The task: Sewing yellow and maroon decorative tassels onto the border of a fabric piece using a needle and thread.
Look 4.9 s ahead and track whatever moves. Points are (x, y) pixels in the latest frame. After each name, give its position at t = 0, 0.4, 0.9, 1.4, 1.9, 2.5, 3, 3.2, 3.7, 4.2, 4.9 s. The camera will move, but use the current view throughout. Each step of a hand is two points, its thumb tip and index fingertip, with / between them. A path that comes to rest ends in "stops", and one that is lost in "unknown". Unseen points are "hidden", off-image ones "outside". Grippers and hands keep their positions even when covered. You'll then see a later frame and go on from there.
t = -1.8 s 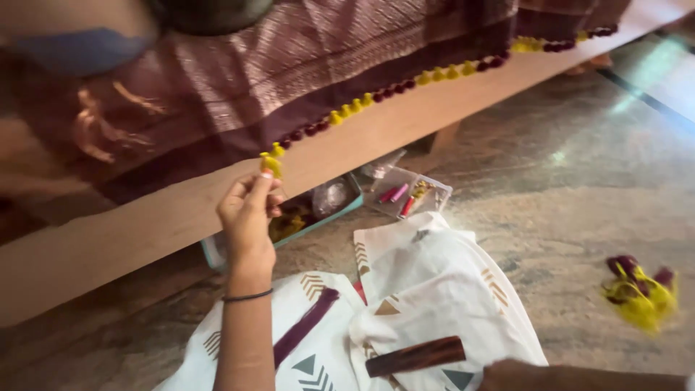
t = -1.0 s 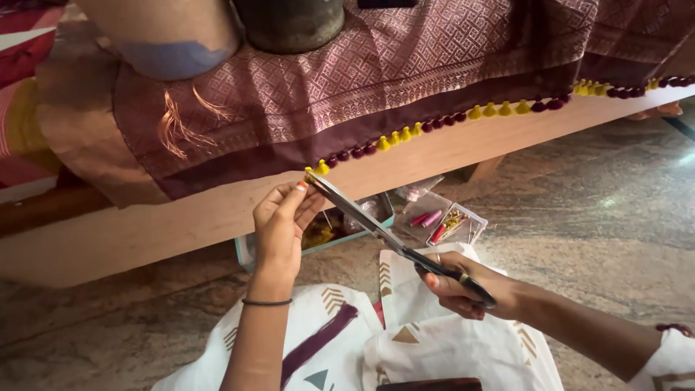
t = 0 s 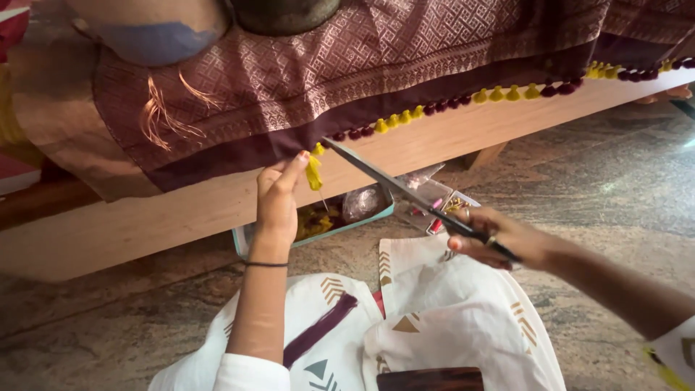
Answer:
black-handled scissors: (429, 209) (430, 183) (408, 163) (404, 161) (407, 163) (471, 249) hidden hidden hidden hidden hidden
needle with short yellow thread tuft: (316, 180) (321, 200) (324, 206) (324, 204) (324, 202) (314, 208) (309, 229) (319, 236) (341, 269) (413, 273) (345, 367)
left hand: (295, 171)/(299, 183) (314, 173)/(326, 172) (315, 179)/(327, 174) (315, 181)/(329, 180) (313, 180)/(328, 182) (303, 189)/(316, 188) (299, 215)/(310, 214) (309, 225)/(318, 221) (289, 226)/(291, 225) (300, 218)/(290, 232) (287, 170)/(303, 169)
right hand: (449, 245)/(458, 246) (454, 225)/(476, 208) (441, 204)/(449, 171) (441, 201)/(450, 174) (465, 183)/(451, 180) (484, 283)/(481, 263) outside (380, 303)/(384, 270) (362, 295)/(362, 304) (416, 318)/(417, 311) (363, 269)/(361, 265)

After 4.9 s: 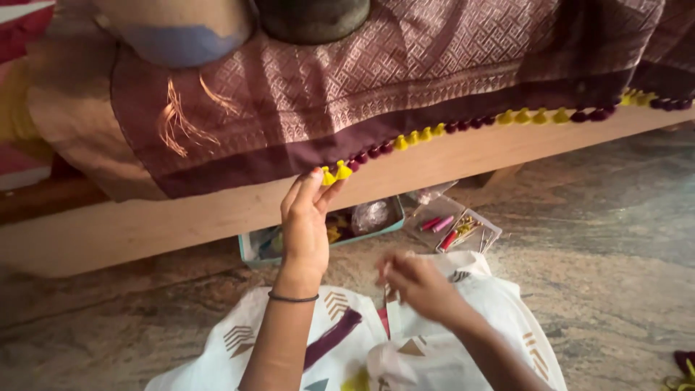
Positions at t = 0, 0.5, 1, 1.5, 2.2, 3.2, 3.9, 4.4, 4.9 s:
long yellow thread bundle: (682, 380) (682, 380) (682, 380) (682, 380) (682, 380) (682, 380) (659, 353) outside (568, 263)
left hand: (312, 174)/(328, 173) (321, 180)/(324, 178) (333, 180)/(332, 192) (328, 174)/(338, 178) (308, 158)/(359, 163) (301, 227)/(314, 230) unknown
right hand: (382, 279)/(379, 275) (352, 171)/(350, 166) (519, 128)/(490, 127) (600, 90)/(578, 88) (613, 82)/(598, 76) (558, 321)/(558, 318) (657, 348)/(659, 351) outside (493, 263)/(492, 252)

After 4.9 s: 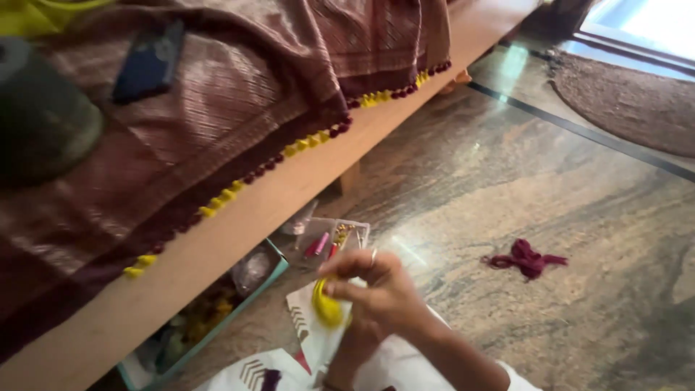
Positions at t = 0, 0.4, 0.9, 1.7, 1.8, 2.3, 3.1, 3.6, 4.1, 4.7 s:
brown comb: (353, 389) (353, 389) (353, 389) (353, 389) (353, 389) (353, 389) (353, 389) (353, 389) (325, 381) (352, 237)
long yellow thread bundle: (327, 304) (252, 370) outside outside outside (267, 382) outside outside (272, 343) (308, 330)
left hand: (389, 319)/(380, 289) (320, 355)/(329, 354) (316, 316)/(314, 307) (295, 312)/(293, 285) (285, 310)/(293, 291) (263, 319)/(264, 301) outside outside outside/(257, 385) outside/(297, 390)
right hand: (336, 284)/(331, 274) (392, 192)/(389, 177) (367, 235)/(368, 219) (377, 259)/(372, 254) (383, 273)/(377, 267) (421, 270)/(417, 264) (292, 329)/(290, 333) (323, 289)/(320, 285) (335, 374)/(325, 360) (369, 265)/(365, 257)

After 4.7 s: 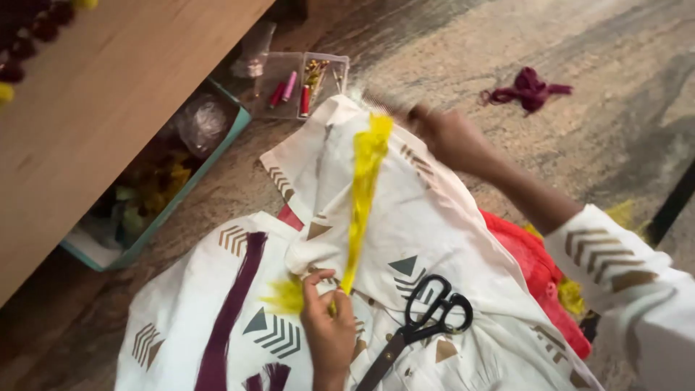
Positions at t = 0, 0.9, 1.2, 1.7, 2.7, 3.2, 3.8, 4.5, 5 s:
brown comb: (393, 110) (420, 97) (405, 98) (399, 167) (422, 294) stops
long yellow thread bundle: (362, 206) (359, 214) (354, 219) (357, 222) (333, 238) (204, 350) outside outside outside
left hand: (335, 293)/(326, 274) (320, 313)/(316, 302) (322, 316)/(319, 304) (323, 319)/(322, 309) (259, 287)/(256, 283) outside (246, 376)/(231, 369) (307, 322)/(300, 310) (271, 296)/(262, 291)
right hand: (413, 145)/(407, 135) (421, 137)/(422, 142) (416, 121)/(425, 126) (399, 164)/(406, 157) (305, 290)/(285, 265) (332, 225)/(327, 229) (281, 325)/(278, 325) (312, 311)/(310, 313) (382, 83)/(382, 76)

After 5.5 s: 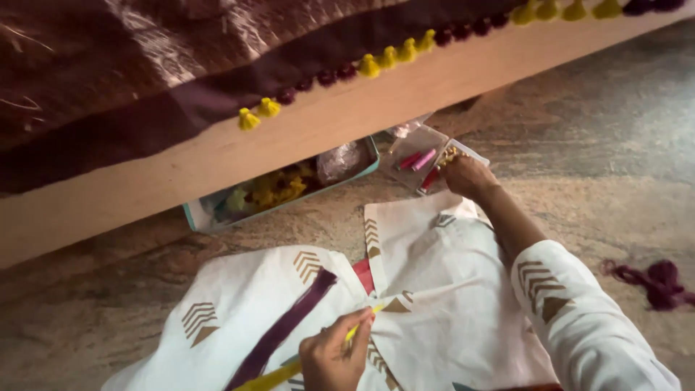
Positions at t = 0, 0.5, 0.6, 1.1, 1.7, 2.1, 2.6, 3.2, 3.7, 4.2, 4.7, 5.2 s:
long yellow thread bundle: (288, 371) (361, 336) (358, 340) (349, 338) outside outside outside outside outside outside outside outside
long steel needle: hidden hidden hidden (450, 174) (365, 211) (312, 275) (338, 287) (338, 291) (327, 285) (300, 295) (322, 348) (307, 371)
left hand: (367, 319)/(363, 311) (368, 325)/(364, 323) (367, 331)/(363, 331) (360, 329)/(356, 330) (297, 318)/(300, 310) (257, 313)/(265, 299) (281, 324)/(289, 310) (283, 324)/(290, 317) (283, 304)/(290, 298) (262, 297)/(269, 296) (278, 316)/(287, 311) (270, 325)/(266, 339)
right hand: (453, 175)/(447, 176) (434, 189)/(430, 188) (438, 194)/(440, 194) (460, 187)/(451, 171) (386, 226)/(380, 209) (336, 295)/(332, 287) (346, 288)/(356, 292) (336, 298)/(348, 294) (331, 294)/(342, 293) (307, 299)/(316, 306) (313, 328)/(305, 299) (293, 361)/(262, 352)

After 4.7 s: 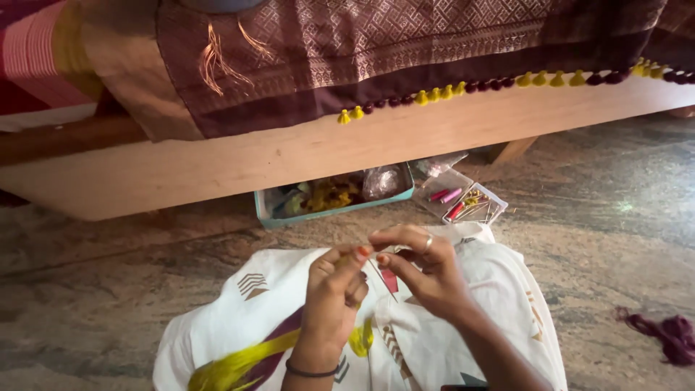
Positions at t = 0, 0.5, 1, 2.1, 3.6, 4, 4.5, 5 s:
long yellow thread bundle: (245, 358) (239, 358) (233, 369) (255, 350) (250, 351) (267, 351) (283, 349) (272, 352)
long steel needle: (382, 278) (370, 291) (358, 305) (363, 300) (377, 318) (380, 303) (375, 296) (393, 310)
left hand: (354, 250)/(359, 249) (339, 266)/(334, 276) (351, 272)/(355, 262) (349, 266)/(357, 273) (367, 287)/(359, 285) (369, 269)/(367, 272) (364, 262)/(368, 270) (394, 276)/(374, 273)
right hand: (385, 253)/(380, 234) (367, 275)/(351, 260) (358, 269)/(357, 274) (360, 276)/(354, 262) (367, 282)/(364, 289) (375, 265)/(371, 270) (374, 274)/(369, 265) (387, 274)/(384, 277)

